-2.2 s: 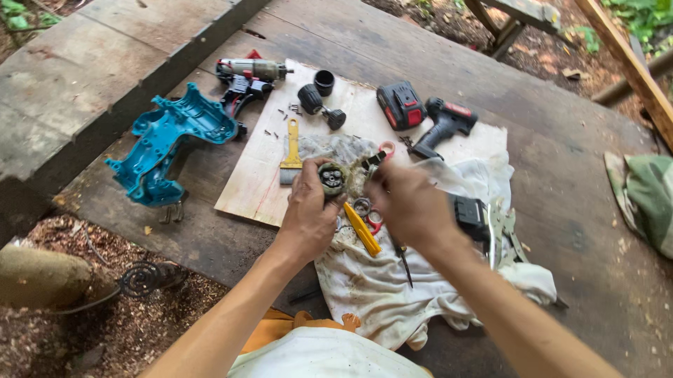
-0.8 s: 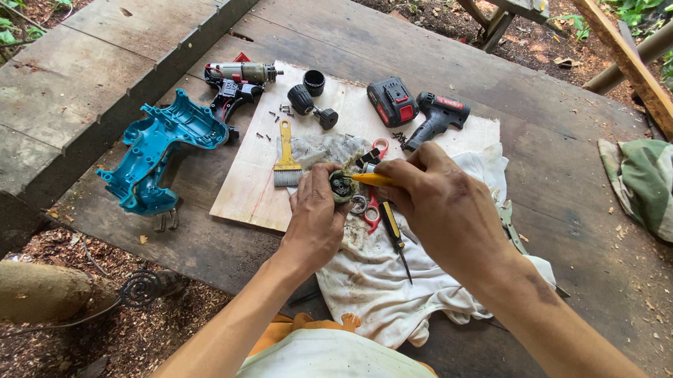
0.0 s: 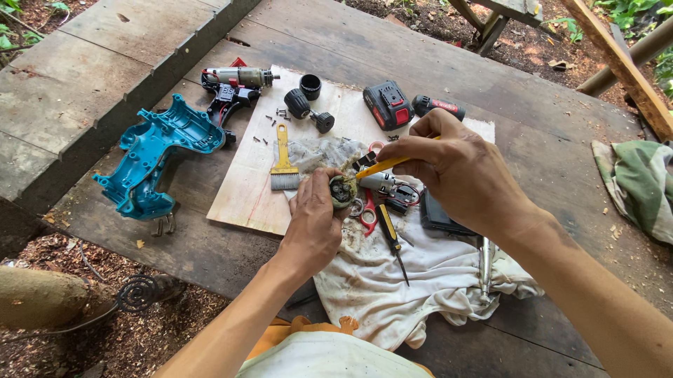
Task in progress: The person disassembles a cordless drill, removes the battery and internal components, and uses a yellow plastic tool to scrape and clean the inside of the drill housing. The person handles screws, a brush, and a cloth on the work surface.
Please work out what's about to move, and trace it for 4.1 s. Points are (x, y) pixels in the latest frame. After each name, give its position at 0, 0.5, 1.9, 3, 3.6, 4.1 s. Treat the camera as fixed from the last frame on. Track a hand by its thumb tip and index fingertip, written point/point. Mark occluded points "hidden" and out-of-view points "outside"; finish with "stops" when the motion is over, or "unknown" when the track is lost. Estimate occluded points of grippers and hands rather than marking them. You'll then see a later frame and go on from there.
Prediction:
yellow plastic scraper tool: (391, 163) (383, 167) (384, 163) (376, 163) (373, 163) (380, 165)
right hand: (393, 167)/(380, 156) (389, 177)/(380, 160) (389, 165)/(375, 154) (377, 171)/(366, 156) (369, 171)/(357, 159) (384, 164)/(360, 166)

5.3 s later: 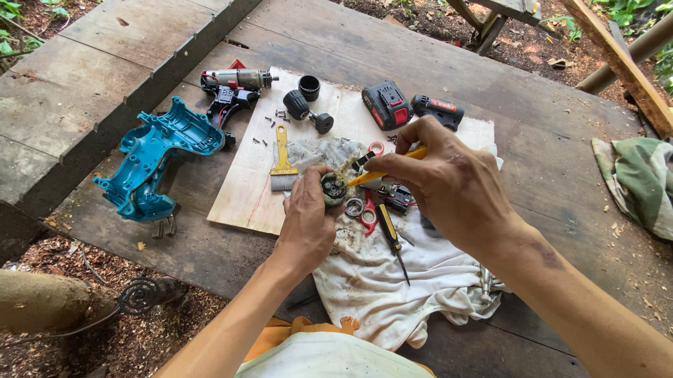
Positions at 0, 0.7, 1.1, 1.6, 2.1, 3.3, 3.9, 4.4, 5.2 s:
yellow plastic scraper tool: (385, 168) (383, 173) (382, 171) (375, 170) (373, 173) (372, 173) (376, 179) (379, 172) (383, 178)
left hand: (340, 206)/(331, 172) (343, 206)/(332, 173) (342, 206)/(332, 174) (342, 205)/(339, 179) (334, 200)/(341, 175) (343, 206)/(338, 179) (342, 205)/(339, 179) (350, 216)/(341, 179) (349, 208)/(344, 182)
right hand: (388, 173)/(368, 170) (390, 169)/(365, 170) (383, 177)/(367, 169) (379, 171)/(367, 161) (377, 176)/(368, 163) (373, 171)/(360, 163) (383, 173)/(375, 164) (389, 170)/(378, 163) (391, 176)/(378, 167)

